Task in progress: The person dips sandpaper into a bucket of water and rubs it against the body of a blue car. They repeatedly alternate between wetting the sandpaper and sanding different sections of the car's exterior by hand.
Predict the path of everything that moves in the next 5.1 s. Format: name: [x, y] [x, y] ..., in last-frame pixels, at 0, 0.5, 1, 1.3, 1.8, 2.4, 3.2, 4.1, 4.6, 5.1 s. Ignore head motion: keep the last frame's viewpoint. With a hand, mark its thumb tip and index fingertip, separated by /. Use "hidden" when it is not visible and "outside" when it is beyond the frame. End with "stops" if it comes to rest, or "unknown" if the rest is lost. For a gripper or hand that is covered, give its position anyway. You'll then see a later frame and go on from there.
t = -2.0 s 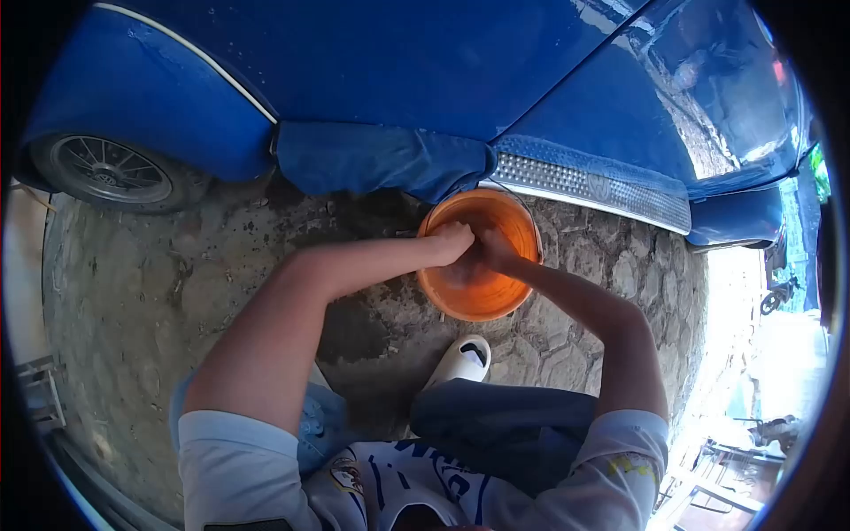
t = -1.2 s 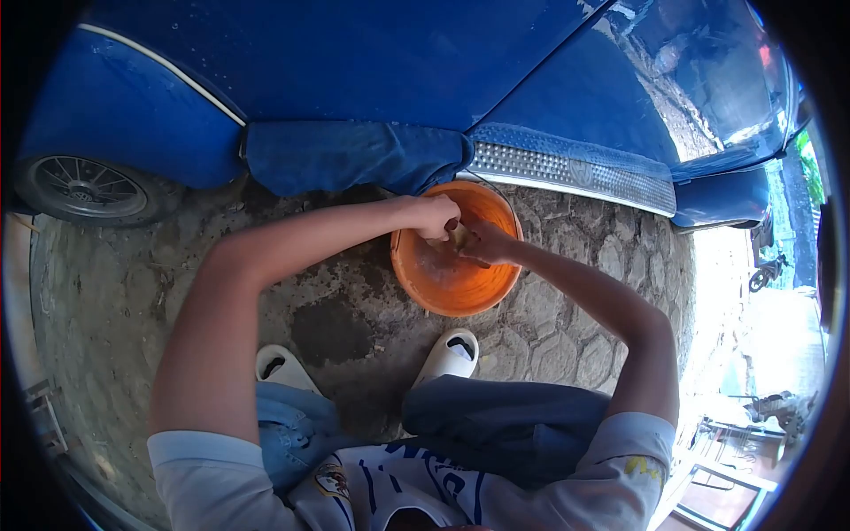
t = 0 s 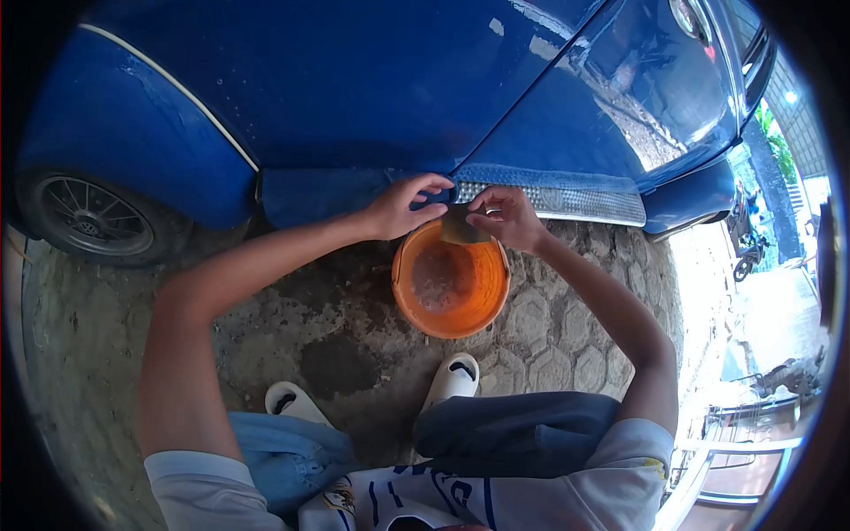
grey-brown sandpaper sheet: [464, 224] [451, 241] [447, 260] [462, 258] [437, 287] hidden hidden [130, 14] hidden hidden
left hand: [445, 207]/[451, 188] [438, 237]/[441, 223] [434, 261]/[432, 246] [432, 263]/[438, 249] [414, 268]/[423, 267] unknown
right hand: [474, 214]/[469, 210] [473, 234]/[470, 226] [465, 252]/[470, 242] [459, 270]/[456, 263] [437, 297]/[424, 287] unknown

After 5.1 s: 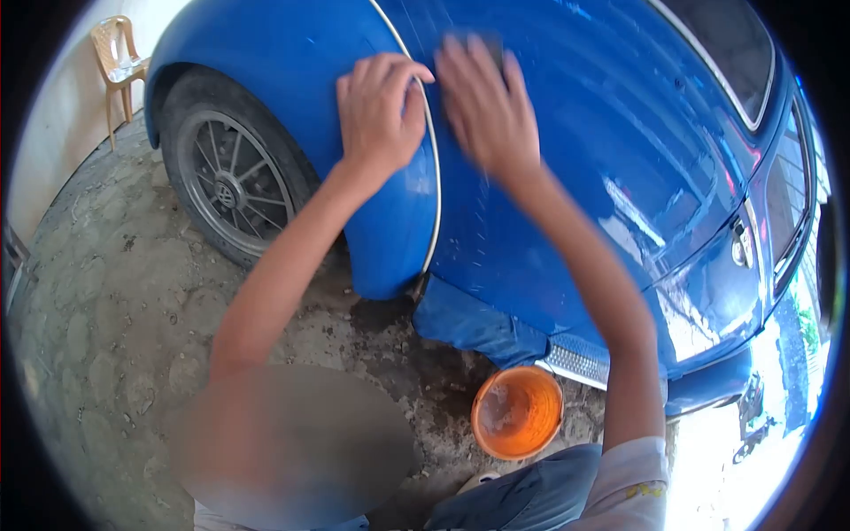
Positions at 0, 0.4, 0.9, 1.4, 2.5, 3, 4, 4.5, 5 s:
grey-brown sandpaper sheet: [483, 56] [515, 176] [496, 148] [474, 116] hidden [398, 215] [416, 236] [382, 92] [367, 128]
left hand: [415, 86]/[428, 79] [417, 89]/[434, 75] [423, 89]/[417, 59] [428, 77]/[432, 43] [329, 33]/[321, 9] [330, 76]/[335, 41] [446, 199]/[452, 198] [437, 142]/[433, 91] [406, 179]/[398, 126]
right hand: [453, 104]/[443, 58] [481, 212]/[486, 169] [451, 11]/outside [456, 159]/[445, 112] outside [372, 249]/[367, 210] [407, 272]/[405, 233] [463, 295]/[451, 270] [456, 301]/[439, 286]

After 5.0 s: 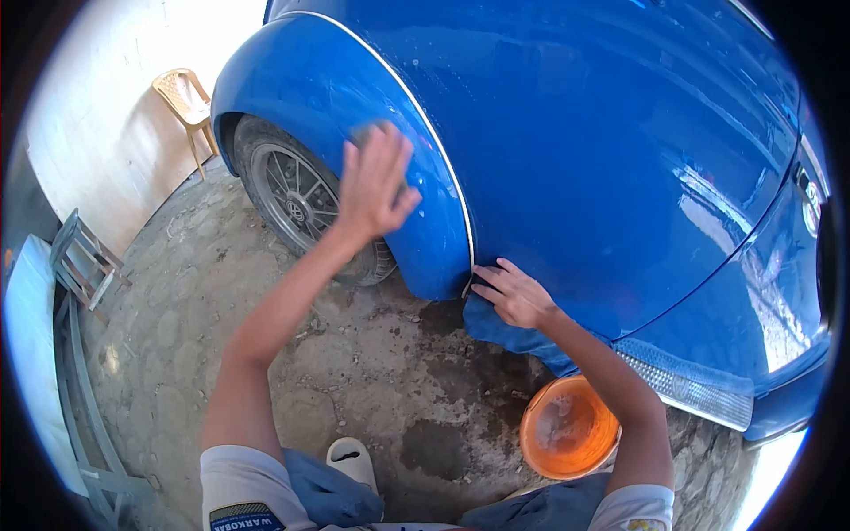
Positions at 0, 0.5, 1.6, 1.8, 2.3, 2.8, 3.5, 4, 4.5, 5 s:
grey-brown sandpaper sheet: [371, 141] [358, 177] [445, 188] [381, 118] [426, 221] [380, 194] [408, 236] [411, 124] [451, 256] [402, 225]
left hand: [414, 179]/[401, 133] [402, 190]/[352, 145] [445, 225]/[460, 186] [401, 144]/[405, 104] [424, 240]/[435, 211] [383, 199]/[360, 157] [410, 247]/[400, 213] [441, 147]/[418, 102] [439, 281]/[462, 261] [424, 244]/[421, 216]

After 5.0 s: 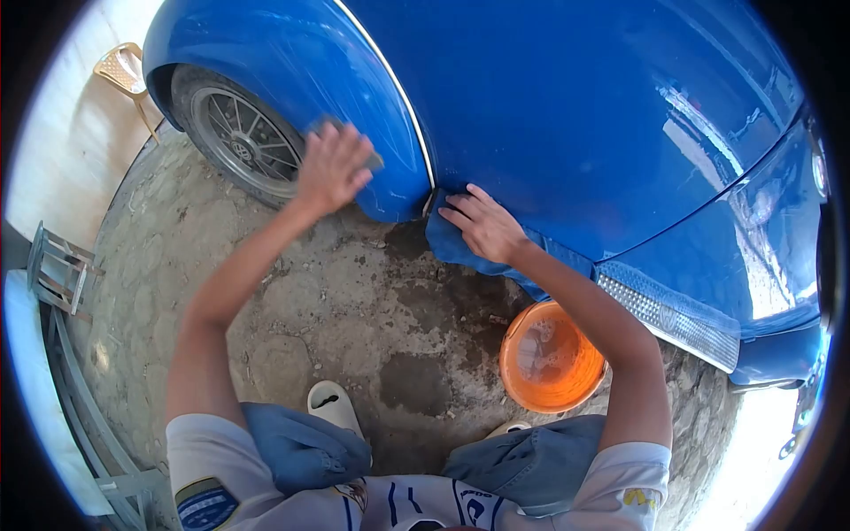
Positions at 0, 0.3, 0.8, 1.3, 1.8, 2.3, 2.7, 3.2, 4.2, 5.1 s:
grey-brown sandpaper sheet: [345, 143] [386, 199] [417, 256] [450, 316] [421, 216] [397, 195] [379, 181] [354, 135] [285, 10] [320, 53]
left hand: [372, 161]/[367, 131] [376, 211]/[406, 211] [358, 253]/[373, 258] [453, 328]/[447, 318] [425, 226]/[438, 206] unknown
right hand: [463, 231]/[443, 209] [463, 230]/[442, 209] [495, 271]/[474, 255] [531, 356]/[524, 364] [526, 271]/[528, 306] unknown

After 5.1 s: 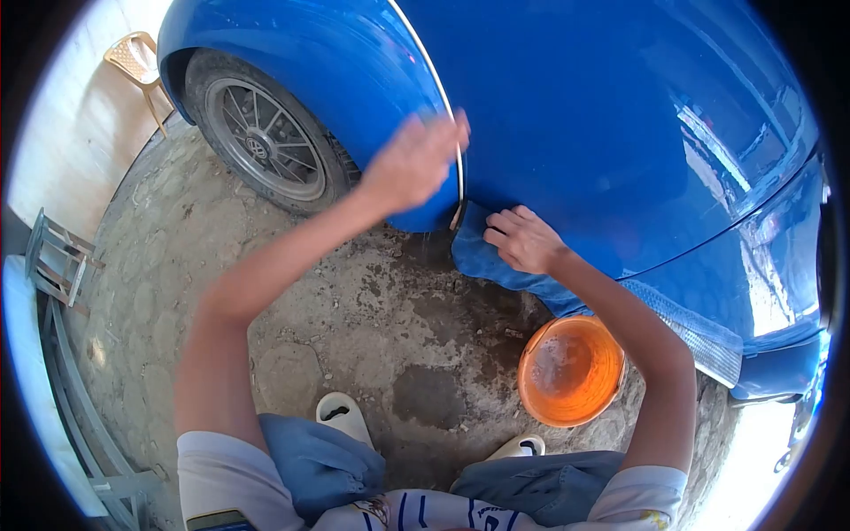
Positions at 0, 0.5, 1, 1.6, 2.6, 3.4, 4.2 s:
grey-brown sandpaper sheet: [364, 48] [378, 73] [430, 229] hidden [249, 18] [264, 32] hidden
left hand: [433, 161]/[448, 125] [420, 121]/[438, 85] [397, 223]/[428, 221] [405, 54]/[387, 5] [254, 21]/outside [270, 27]/outside outside
right hand: [501, 248]/[494, 240] [499, 247]/[492, 238] [502, 247]/[493, 238] [499, 249]/[490, 238] [369, 85]/[367, 37] [371, 86]/[370, 38] [453, 69]/[465, 9]

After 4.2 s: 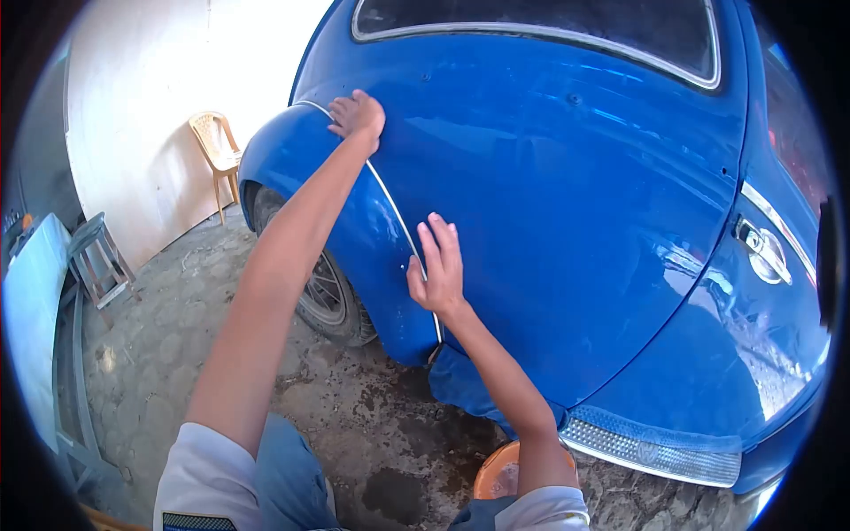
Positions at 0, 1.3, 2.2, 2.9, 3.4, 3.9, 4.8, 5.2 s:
left hand: [358, 93]/[336, 99] [500, 290]/[518, 295] [501, 495]/[505, 492] [498, 501]/[506, 485] [488, 477]/[492, 469] [342, 95]/[353, 83] [513, 471]/[515, 471] [497, 492]/[494, 492]
right hand: [414, 258]/[417, 224] [527, 406]/[520, 390] [514, 489]/[519, 477] [503, 489]/[504, 480] [518, 455]/[506, 467] [388, 64]/[382, 75] [536, 479]/[527, 476] [533, 487]/[523, 481]

